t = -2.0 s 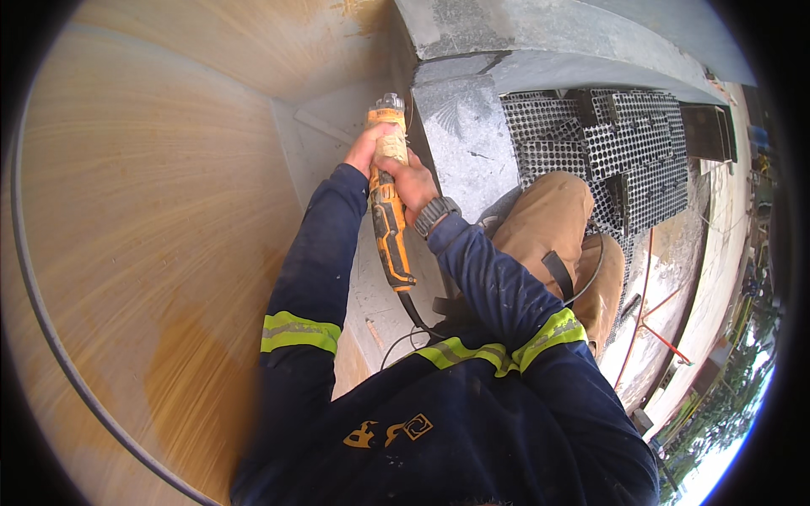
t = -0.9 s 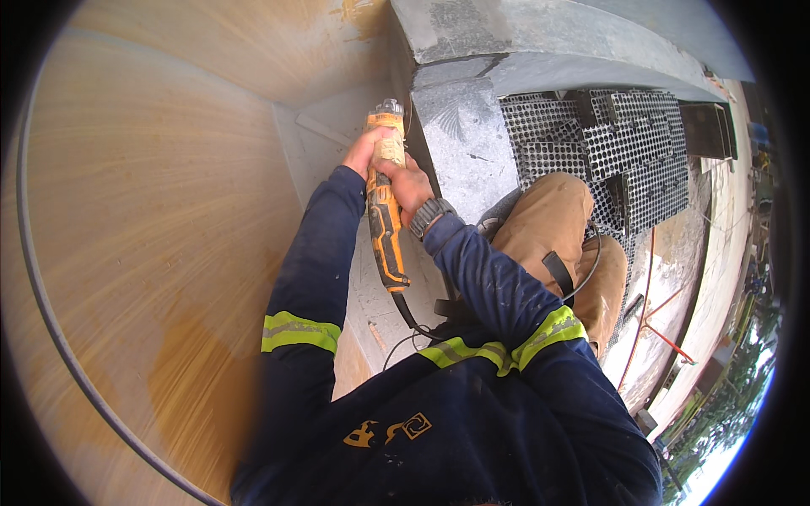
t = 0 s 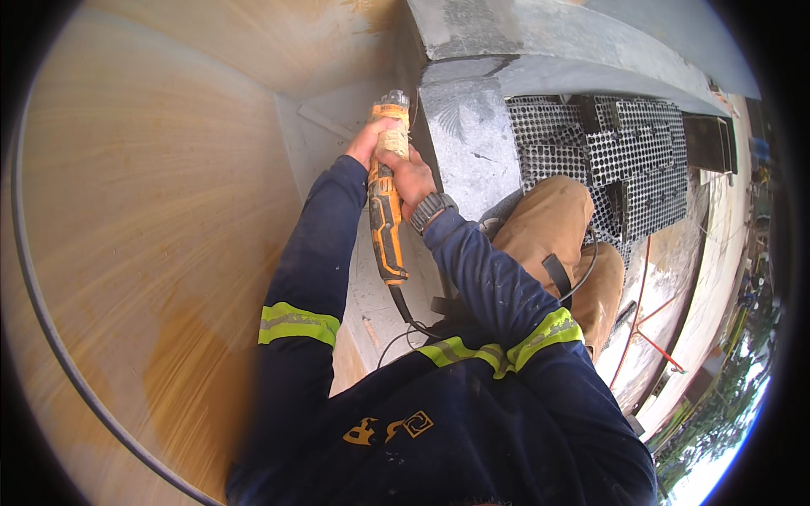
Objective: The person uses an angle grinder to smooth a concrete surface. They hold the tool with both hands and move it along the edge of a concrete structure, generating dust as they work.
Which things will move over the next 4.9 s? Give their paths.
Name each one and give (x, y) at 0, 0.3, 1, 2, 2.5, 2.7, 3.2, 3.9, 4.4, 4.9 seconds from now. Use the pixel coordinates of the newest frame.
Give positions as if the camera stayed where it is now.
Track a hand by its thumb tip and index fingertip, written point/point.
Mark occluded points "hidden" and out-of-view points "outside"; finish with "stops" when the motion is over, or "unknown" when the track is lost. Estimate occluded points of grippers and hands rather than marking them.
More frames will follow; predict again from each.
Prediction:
orange and black angle grinder: (385, 188) (385, 188) (389, 196) (402, 204) (416, 203) (415, 202) stops
left hand: (395, 120)/(405, 126) (393, 120)/(404, 126) (396, 129)/(408, 133) (403, 134)/(413, 140) (412, 132)/(421, 136) (412, 128)/(421, 133) (411, 126)/(419, 131) stops
right hand: (380, 150)/(389, 144) (379, 150)/(389, 141) (385, 157)/(391, 151) (393, 168)/(400, 161) (403, 169)/(404, 161) (404, 162)/(401, 161) (403, 160)/(402, 163) (403, 163)/(401, 160) (403, 161)/(400, 158) (402, 153)/(397, 158)

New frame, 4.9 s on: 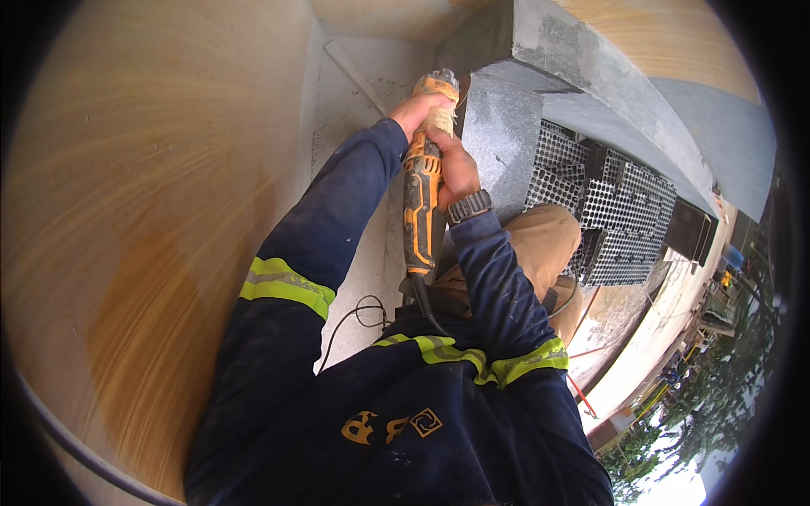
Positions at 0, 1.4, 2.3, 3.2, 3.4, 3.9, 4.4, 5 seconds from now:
right hand: (434, 126)/(423, 128) (435, 124)/(427, 121) (437, 125)/(430, 118) (437, 128)/(435, 117) (437, 129)/(435, 117) (437, 131)/(438, 116) (440, 135)/(440, 120) (446, 136)/(446, 119)

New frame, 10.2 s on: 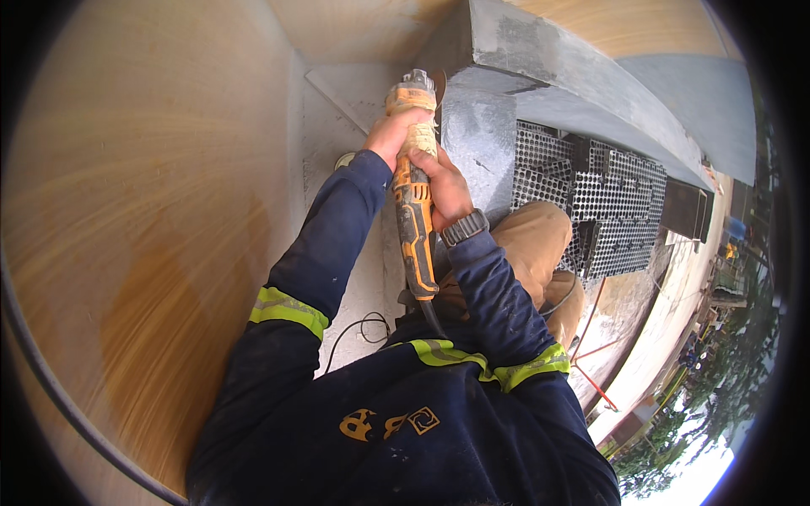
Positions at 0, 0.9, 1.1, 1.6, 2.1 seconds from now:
left hand: (426, 110)/(427, 111) (430, 106)/(429, 108) (430, 104)/(430, 106) (434, 101)/(434, 103) (438, 99)/(438, 101)
right hand: (415, 148)/(410, 137) (416, 138)/(409, 131) (417, 137)/(410, 130) (419, 139)/(416, 127) (423, 137)/(424, 123)

